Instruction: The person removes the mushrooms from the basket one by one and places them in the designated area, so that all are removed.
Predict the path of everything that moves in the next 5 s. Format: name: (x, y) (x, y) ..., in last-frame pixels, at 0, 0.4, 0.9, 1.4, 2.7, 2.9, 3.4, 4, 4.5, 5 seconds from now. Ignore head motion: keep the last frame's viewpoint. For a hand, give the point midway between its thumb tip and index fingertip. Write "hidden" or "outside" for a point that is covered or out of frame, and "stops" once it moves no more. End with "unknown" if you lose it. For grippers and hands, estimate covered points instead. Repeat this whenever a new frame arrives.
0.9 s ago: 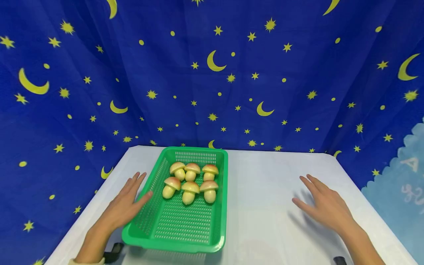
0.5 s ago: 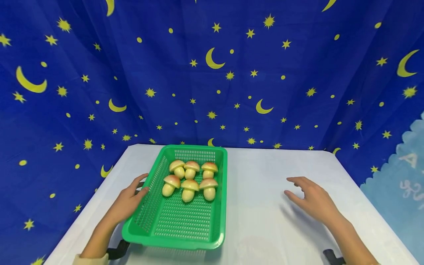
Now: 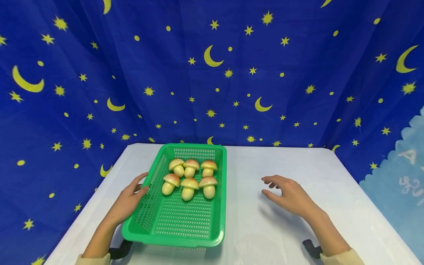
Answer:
toy mushroom with orange cap: (209, 186) (209, 186) (209, 186) (209, 186) (209, 186) (209, 186) (208, 187) (207, 186) (209, 180) (211, 173)
right hand: (260, 187) (246, 181) (230, 176) (220, 172) (201, 179) (201, 180) (205, 184) (204, 183) (204, 174) (207, 168)

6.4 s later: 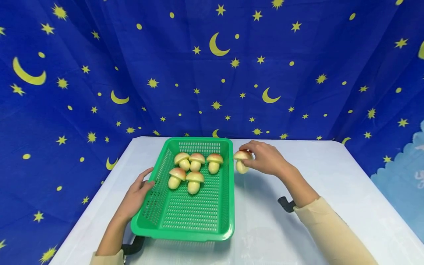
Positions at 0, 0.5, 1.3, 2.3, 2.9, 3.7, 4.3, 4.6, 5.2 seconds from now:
toy mushroom with orange cap: (242, 161) (245, 165) (244, 173) stops
right hand: (240, 156) (242, 161) (240, 167) (240, 169) (239, 168) (239, 163) (234, 154) (233, 153) (227, 155)

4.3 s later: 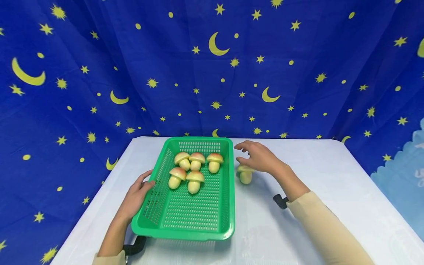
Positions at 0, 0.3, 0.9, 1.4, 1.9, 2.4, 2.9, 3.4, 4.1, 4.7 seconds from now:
right hand: (234, 154) (232, 153) (227, 154) (222, 154) (219, 153) (215, 153) (211, 153) (210, 156) stops

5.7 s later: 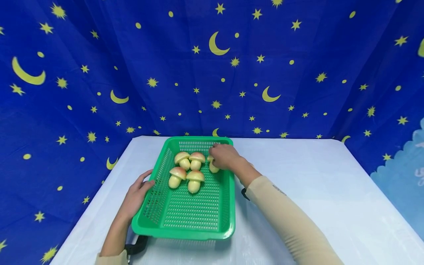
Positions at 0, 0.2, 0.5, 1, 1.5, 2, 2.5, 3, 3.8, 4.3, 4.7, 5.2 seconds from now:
toy mushroom with orange cap: (214, 163) (214, 162) (214, 163) (213, 165) (213, 163) (210, 158) (212, 158) (215, 156) (220, 154) (224, 153) (227, 152) (232, 152)
right hand: (212, 159) (212, 159) (213, 160) (214, 162) (213, 159) (208, 155) (209, 153) (212, 151) (217, 149) (221, 149) (225, 148) (230, 148)

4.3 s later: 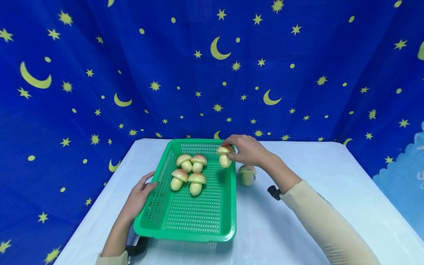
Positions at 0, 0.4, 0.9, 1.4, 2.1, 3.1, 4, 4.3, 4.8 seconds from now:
toy mushroom with orange cap: (225, 155) (228, 154) (233, 154) (237, 156) (245, 157) (253, 161) (260, 165) (262, 167) (266, 170)
right hand: (223, 151) (226, 150) (231, 150) (234, 152) (242, 153) (250, 158) (257, 161) (260, 163) (263, 166)

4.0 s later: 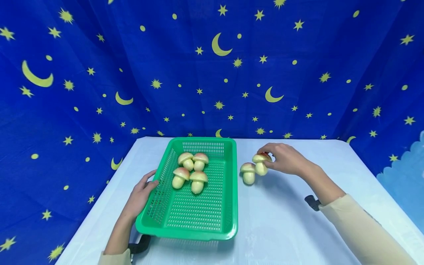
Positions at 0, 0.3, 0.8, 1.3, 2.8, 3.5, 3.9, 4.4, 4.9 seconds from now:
toy mushroom with orange cap: (262, 163) (264, 165) (267, 169) (269, 173) (268, 174) stops
right hand: (259, 159) (261, 162) (265, 165) (266, 168) (264, 169) (256, 161) (248, 159) (240, 158) (235, 159)

